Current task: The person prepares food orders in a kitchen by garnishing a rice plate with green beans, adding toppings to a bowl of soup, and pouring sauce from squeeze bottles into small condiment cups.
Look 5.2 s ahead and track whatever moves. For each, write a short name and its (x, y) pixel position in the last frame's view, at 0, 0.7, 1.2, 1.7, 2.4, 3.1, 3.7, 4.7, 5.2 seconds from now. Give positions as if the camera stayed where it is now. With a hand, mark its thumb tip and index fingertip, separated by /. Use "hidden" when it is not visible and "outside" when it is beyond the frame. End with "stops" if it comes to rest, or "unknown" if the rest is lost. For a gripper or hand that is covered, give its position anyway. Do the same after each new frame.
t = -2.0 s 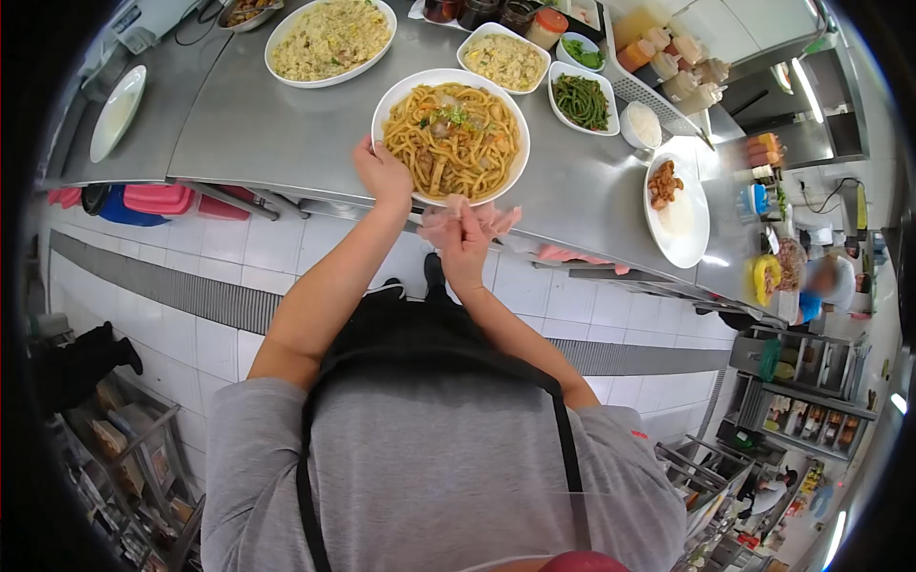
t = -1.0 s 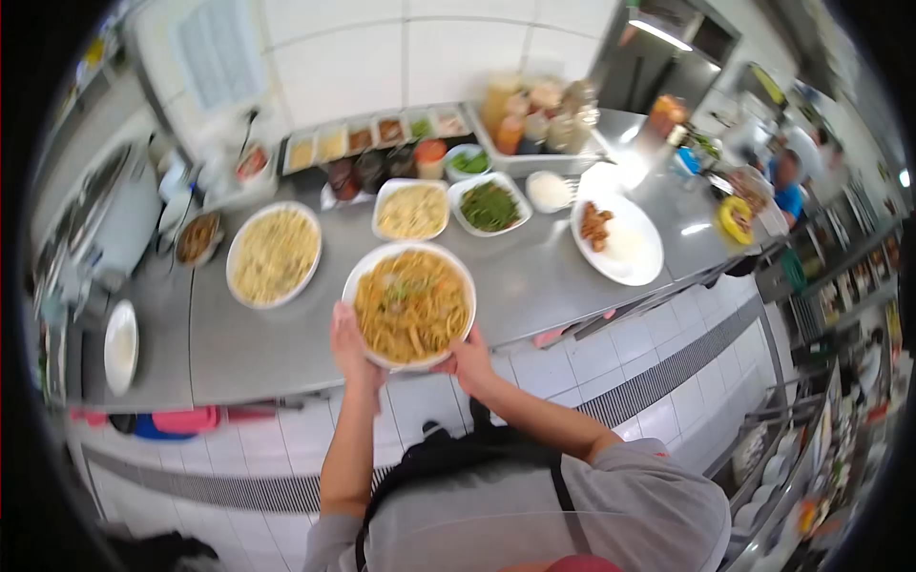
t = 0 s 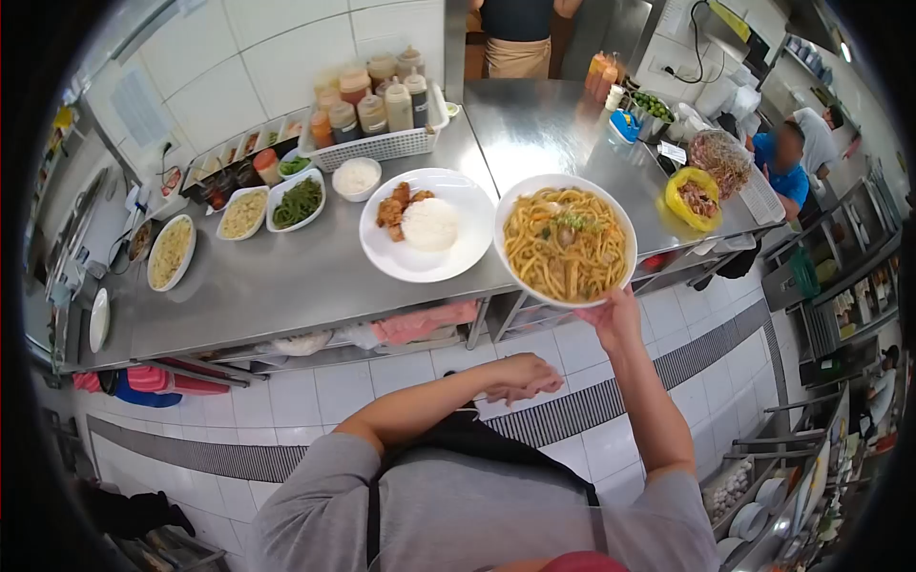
white bowl of stir-fried noodles: (565, 240) (561, 127) (575, 94) hidden hidden hidden hidden hidden hidden
pink wiping cloth: (527, 386) (608, 253) (527, 209) (539, 207) stops
white paper order ticket: outside outside outside outside outside (341, 206) (668, 124) (671, 148) (671, 148)
left hand: (549, 370)/(549, 383) (618, 216)/(621, 226) (572, 202)/(569, 186) (285, 270)/(286, 260) (238, 296)/(238, 288) (334, 200)/(333, 193) (587, 193)/(568, 174) (562, 258)/(537, 238) (389, 468)/(366, 460)
right hand: (601, 291)/(603, 265) (579, 144)/(575, 139) (547, 100)/(541, 106) outside outside (370, 165)/(356, 142) (675, 124)/(672, 121) (588, 116)/(593, 94) (406, 221)/(396, 198)

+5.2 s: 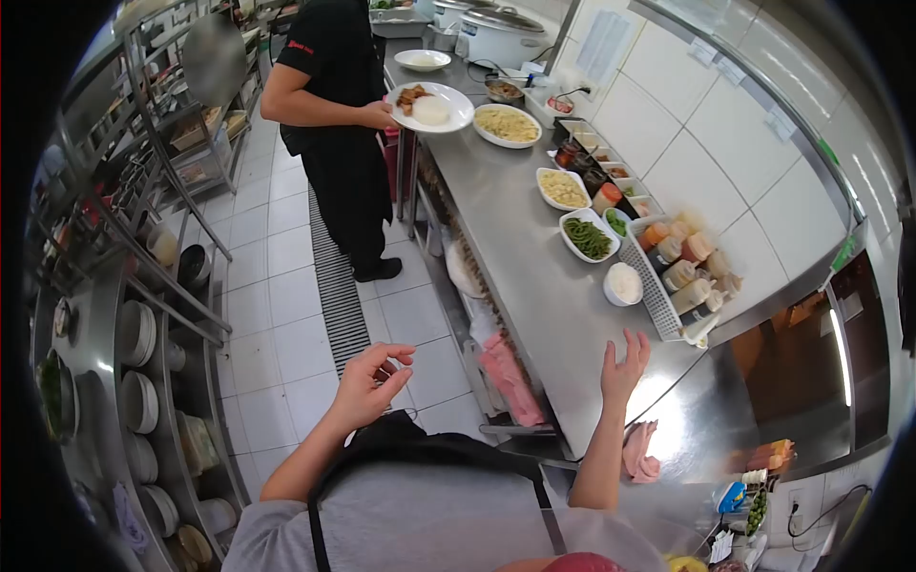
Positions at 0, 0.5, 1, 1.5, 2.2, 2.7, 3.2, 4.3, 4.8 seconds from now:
left hand: (408, 370)/(412, 349) (433, 321)/(439, 309) (470, 196)/(474, 190) (423, 155)/(430, 154) (252, 107)/(256, 117) (237, 91)/(239, 99) (235, 79)/(236, 79) (255, 42)/(254, 48) (323, 58)/(331, 58)
right hand: (611, 342)/(627, 327) (636, 323)/(648, 310) (731, 160)/(739, 155) (492, 158)/(490, 156) (310, 109)/(309, 108) (285, 92)/(283, 91) (266, 66)/(264, 66) (269, 50)/(270, 49) (315, 71)/(313, 77)

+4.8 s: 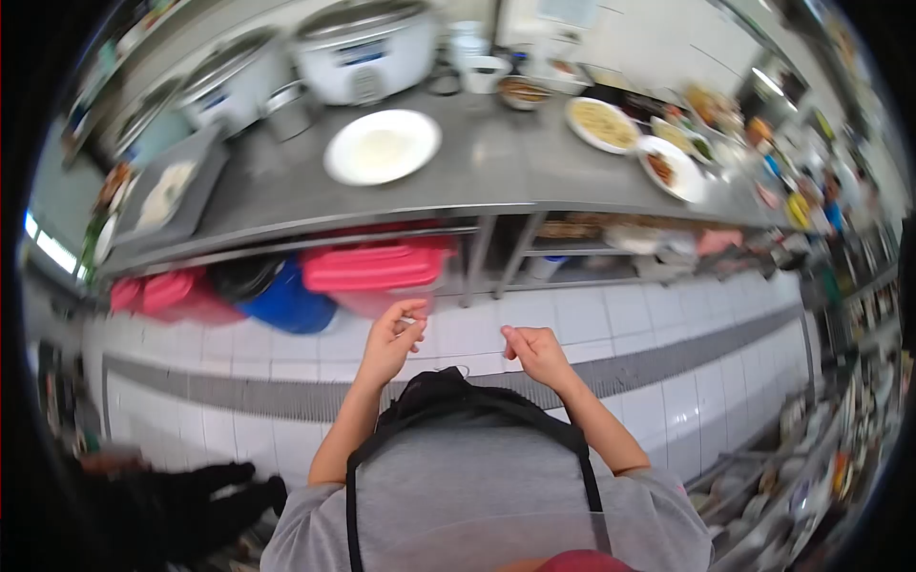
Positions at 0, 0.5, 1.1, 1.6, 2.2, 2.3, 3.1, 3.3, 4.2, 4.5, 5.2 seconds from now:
white plate of rice and fried chicken: (670, 169) (670, 169) (675, 173) (710, 193) (744, 205) (751, 203) (754, 190) (752, 188) (754, 187) (755, 186) (753, 178)
left hand: (418, 320)/(418, 298) (647, 184)/(640, 184) (670, 193)/(661, 190) (713, 220)/(702, 217) (743, 225)/(734, 220) (749, 221)/(742, 218) (745, 170)/(743, 178) (732, 176)/(729, 181) (731, 187)/(730, 185) (731, 188)/(729, 187) (723, 178)/(717, 175)
right hand: (500, 336)/(499, 346) (704, 250)/(693, 255) (754, 236)/(751, 236) (761, 205)/(758, 205) (760, 189)/(759, 183) (760, 188)/(760, 183) (771, 201)/(766, 197) (768, 203)/(764, 199) (772, 202)/(770, 199) (773, 201)/(771, 198) (770, 199)/(762, 200)

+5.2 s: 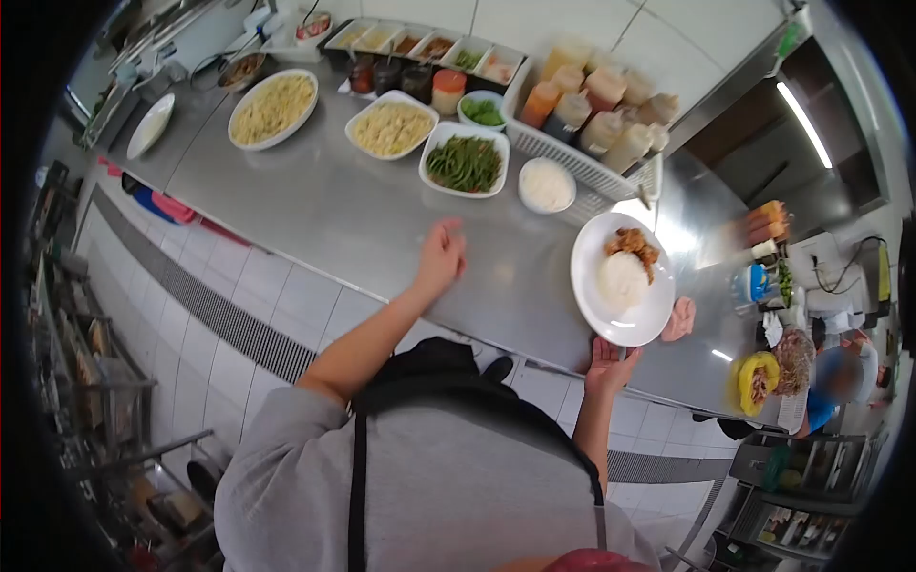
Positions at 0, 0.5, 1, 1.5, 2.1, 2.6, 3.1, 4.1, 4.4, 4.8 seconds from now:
white plate of rice and fried chicken: (623, 279) (624, 278) (625, 274) (617, 257) stops
square white dish of green beans: (464, 162) (463, 170) (526, 256) stops
small bowl of white rice: (547, 184) (547, 184) (547, 184) (554, 185) (378, 208) (332, 152) (388, 132) stops
square white dish of fried rice: (391, 126) (391, 126) (391, 126) (391, 126) (391, 126) (418, 149) (476, 180) stops
left hand: (463, 236)/(461, 225) (427, 177)/(425, 162) (484, 257)/(488, 243) (564, 211)/(550, 151) (392, 232)/(355, 178) (350, 164)/(304, 122) (344, 119)/(339, 121) (352, 173)/(346, 184) stops
right hand: (640, 346)/(630, 334) (607, 337)/(599, 331) (612, 326)/(613, 321) (592, 328)/(586, 321) (450, 114)/(447, 120) (465, 144)/(460, 146) (555, 70)/(560, 75) (755, 2)/outside outside outside

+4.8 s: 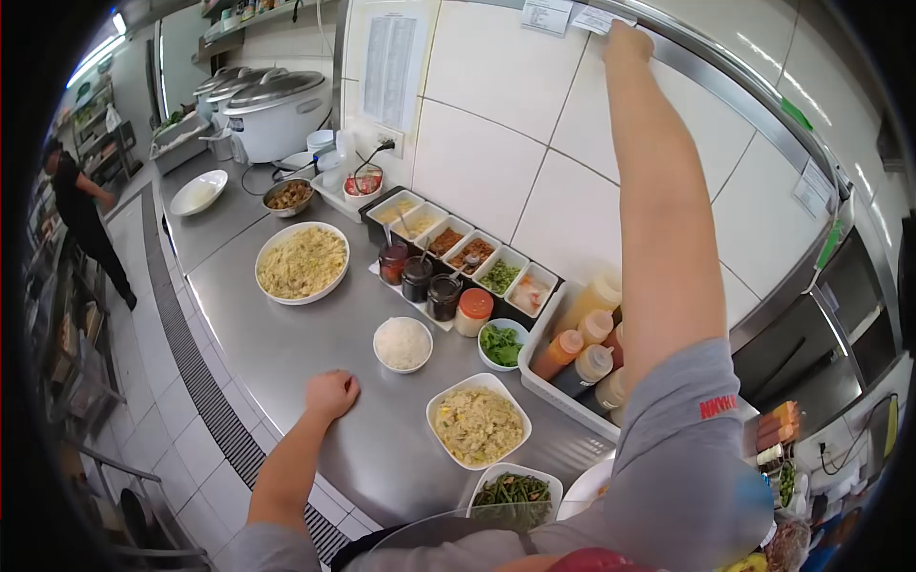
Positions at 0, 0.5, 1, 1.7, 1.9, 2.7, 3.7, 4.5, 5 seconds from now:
white paper order ticket: (598, 20) (790, 162) (790, 156) (790, 156) (790, 156) (790, 156) (790, 156) hidden hidden
white paper order ticket: (545, 16) (545, 16) (545, 16) (684, 90) (751, 130) (755, 127) (755, 127) hidden hidden
left hand: (352, 377)/(346, 381) (355, 377)/(349, 381) (353, 376)/(347, 382) (355, 377)/(351, 381) (353, 377)/(348, 381) (357, 377)/(350, 382) (358, 378)/(353, 383) (257, 333)/(260, 329) (184, 240)/(189, 247)
right hand: (611, 24)/(616, 30) (797, 164)/(793, 173) (686, 90)/(691, 88) (695, 100)/(700, 103) (769, 141)/(770, 144) (755, 156)/(779, 135) (753, 174)/(784, 161) (612, 543)/(603, 539) (282, 226)/(286, 215)

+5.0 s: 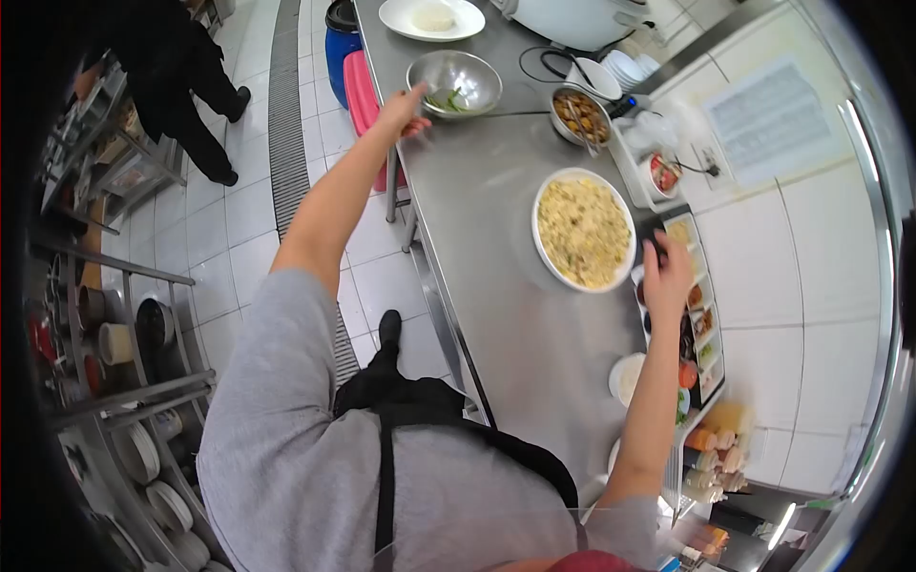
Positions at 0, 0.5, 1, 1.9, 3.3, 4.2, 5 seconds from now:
stainless steel mixing bowl: (454, 84) (432, 87) (491, 158) (604, 531) (617, 554) (613, 544) (610, 534)
metal tongs: (582, 126) (572, 113) (608, 174) (604, 547) (608, 562) (638, 559) (653, 537)
small bunch of green beans: (452, 100) (430, 104) (480, 174) (590, 528) (606, 555) (634, 551) (634, 556)
left hand: (423, 88)/(418, 95) (399, 119)/(396, 100) (443, 188)/(433, 148) (567, 522)/(573, 509) (587, 548)/(604, 523) (583, 537)/(592, 518) (578, 529)/(588, 506)
right hand: (651, 243)/(660, 233) (568, 124)/(589, 114) (599, 203)/(607, 212) (597, 557)/(604, 552) (606, 571)/(610, 570) (635, 569)/(642, 565) (650, 545)/(655, 545)

